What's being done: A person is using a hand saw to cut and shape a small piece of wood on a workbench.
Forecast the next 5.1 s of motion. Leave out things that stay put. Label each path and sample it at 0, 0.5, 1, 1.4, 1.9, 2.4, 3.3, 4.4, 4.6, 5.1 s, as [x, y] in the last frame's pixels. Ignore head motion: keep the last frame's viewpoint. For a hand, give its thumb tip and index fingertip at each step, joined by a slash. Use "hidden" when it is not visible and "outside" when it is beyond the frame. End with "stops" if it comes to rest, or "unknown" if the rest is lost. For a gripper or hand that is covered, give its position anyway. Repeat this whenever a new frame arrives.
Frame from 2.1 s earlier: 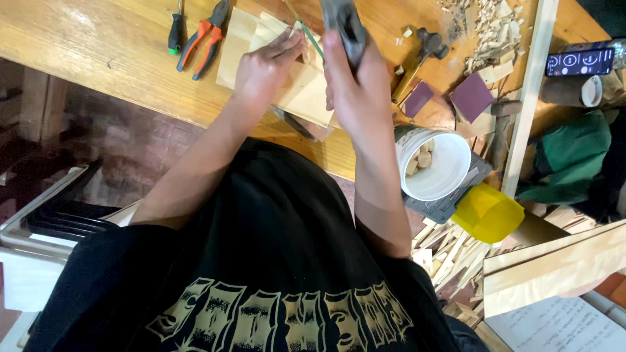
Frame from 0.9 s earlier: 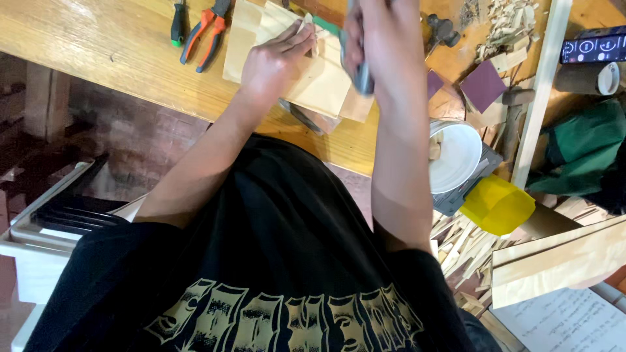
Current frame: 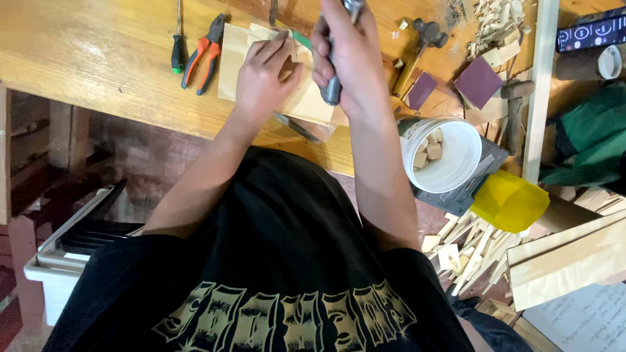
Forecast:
grey metal hacksaw with green blade: [335, 34] [313, 3] [317, 5] [307, 13] [330, 16] [315, 2] outside [358, 49] [371, 62] [416, 96]
left hand: [298, 61]/[292, 40] [304, 63]/[289, 41] [303, 65]/[290, 42] [305, 63]/[292, 41] [303, 68]/[291, 48] [306, 67]/[292, 47] [303, 64]/[297, 45] [286, 52]/[286, 37] [293, 56]/[284, 40] [292, 52]/[297, 30]
right hand: outside/[327, 37] [302, 12]/[310, 41] [314, 10]/[315, 62] [302, 40]/[307, 60] outside/[308, 35] [320, 44]/[308, 47] outside/[304, 18] [357, 95]/[355, 111] [370, 118]/[368, 133] [403, 157]/[396, 167]

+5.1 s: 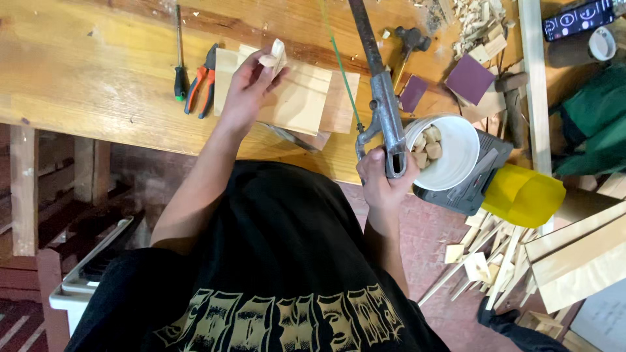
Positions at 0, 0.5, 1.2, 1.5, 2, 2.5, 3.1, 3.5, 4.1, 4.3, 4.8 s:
grey metal hacksaw with green blade: [381, 90] [367, 98] [313, 65] [313, 65] [312, 68] [308, 72] [296, 41] [273, 40] [259, 25] [242, 24] [315, 11]
small cross-shaped wood piece: [274, 59] [277, 83] [280, 60] [281, 58] [282, 59] [283, 59] [279, 62] [280, 60] [278, 57] [277, 61] [284, 62]
left hand: [270, 68]/[273, 48] [254, 88]/[271, 65] [287, 79]/[276, 61] [288, 78]/[278, 57] [271, 71]/[275, 57] [277, 67]/[277, 57] [265, 73]/[274, 61] [267, 70]/[276, 63] [258, 79]/[273, 63] [256, 83]/[272, 62] [285, 77]/[277, 59]
right hand: [377, 148]/[375, 160] [365, 145]/[369, 162] [313, 112]/[325, 129] [311, 112]/[325, 128] [309, 118]/[321, 134] [306, 122]/[316, 134] [272, 34]/[286, 43] [277, 9]/[287, 44] outside/[288, 33] outside/[300, 31] [307, 19]/[310, 26]

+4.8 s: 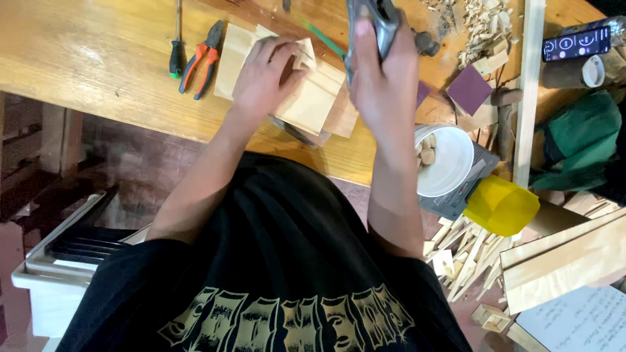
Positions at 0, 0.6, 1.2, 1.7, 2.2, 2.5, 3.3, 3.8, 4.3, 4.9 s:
grey metal hacksaw with green blade: [370, 16] [335, 51] [320, 52] [328, 35] [336, 37] [362, 49] [474, 121] [467, 120] [411, 92] [372, 78]
small cross-shaped wood piece: [304, 54] [302, 55] [302, 50] [304, 57] [306, 54] [307, 48] [331, 25] [348, 13] [300, 66] [297, 66]
left hand: [303, 70]/[297, 50] [312, 75]/[291, 51] [309, 72]/[294, 51] [305, 81]/[310, 41] [304, 65]/[306, 41] [311, 66]/[292, 34] [311, 23]/[339, 15] [345, 11]/[352, 18] [296, 63]/[291, 36] [306, 96]/[289, 52]
right hand: [363, 24]/[358, 29] [331, 91]/[337, 94] [309, 74]/[323, 69] [332, 68]/[341, 70] [347, 82]/[355, 75] [370, 118]/[375, 118] [502, 206]/[456, 177] [434, 203]/[471, 191] [412, 170]/[413, 157] [363, 147]/[368, 148]

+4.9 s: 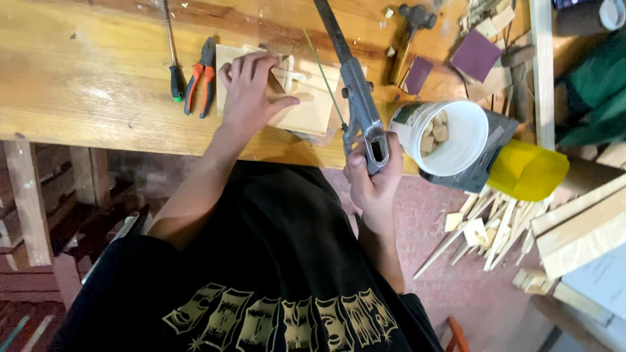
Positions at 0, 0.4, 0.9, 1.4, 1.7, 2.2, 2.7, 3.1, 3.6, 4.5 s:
grey metal hacksaw with green blade: [355, 83] [331, 85] [318, 83] [320, 84] [318, 80] [305, 82] [287, 68] [272, 65] [283, 53] [272, 56]
left hand: [300, 103]/[276, 63] [299, 92]/[289, 72] [297, 89]/[286, 71] [294, 84]/[288, 67] [298, 89]/[283, 49] [289, 93]/[293, 68] [284, 88]/[286, 65] [282, 87]/[284, 65] [284, 77]/[280, 50] [284, 80]/[279, 57]
right hand: [356, 152]/[364, 150] [330, 153]/[337, 147] [324, 146]/[330, 142] [324, 147]/[333, 144] [323, 143]/[334, 142] [319, 140]/[327, 134] [284, 98]/[300, 84] [259, 87]/[276, 70] [270, 66]/[280, 36] [259, 76]/[271, 46]

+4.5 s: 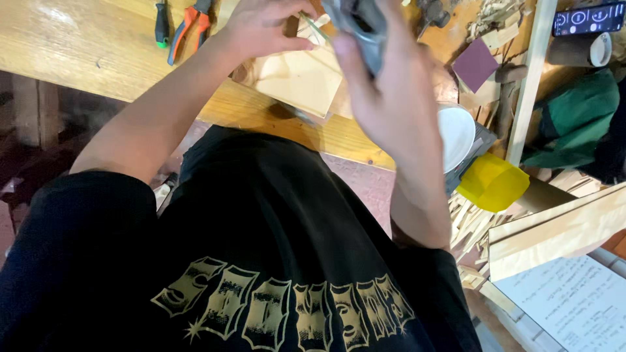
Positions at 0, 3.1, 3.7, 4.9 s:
grey metal hacksaw with green blade: [352, 18] [322, 22] [328, 1] hidden
left hand: [310, 46]/[310, 17] [305, 30]/[294, 29] [310, 29]/[299, 25] [308, 44]/[306, 14]
right hand: [336, 39]/[347, 4] [305, 24]/outside [312, 22]/[315, 6] [331, 3]/[324, 5]

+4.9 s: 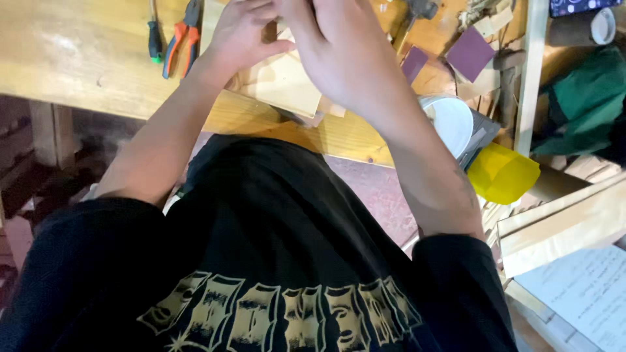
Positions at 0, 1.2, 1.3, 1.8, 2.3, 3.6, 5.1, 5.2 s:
small cross-shaped wood piece: [285, 35] [282, 33] [282, 33] [281, 32] [292, 30] [296, 29] [289, 42] [292, 36]
right hand: outside outside outside outside outside [314, 9]/[312, 4] [306, 15]/[305, 3] [324, 22]/[321, 19]

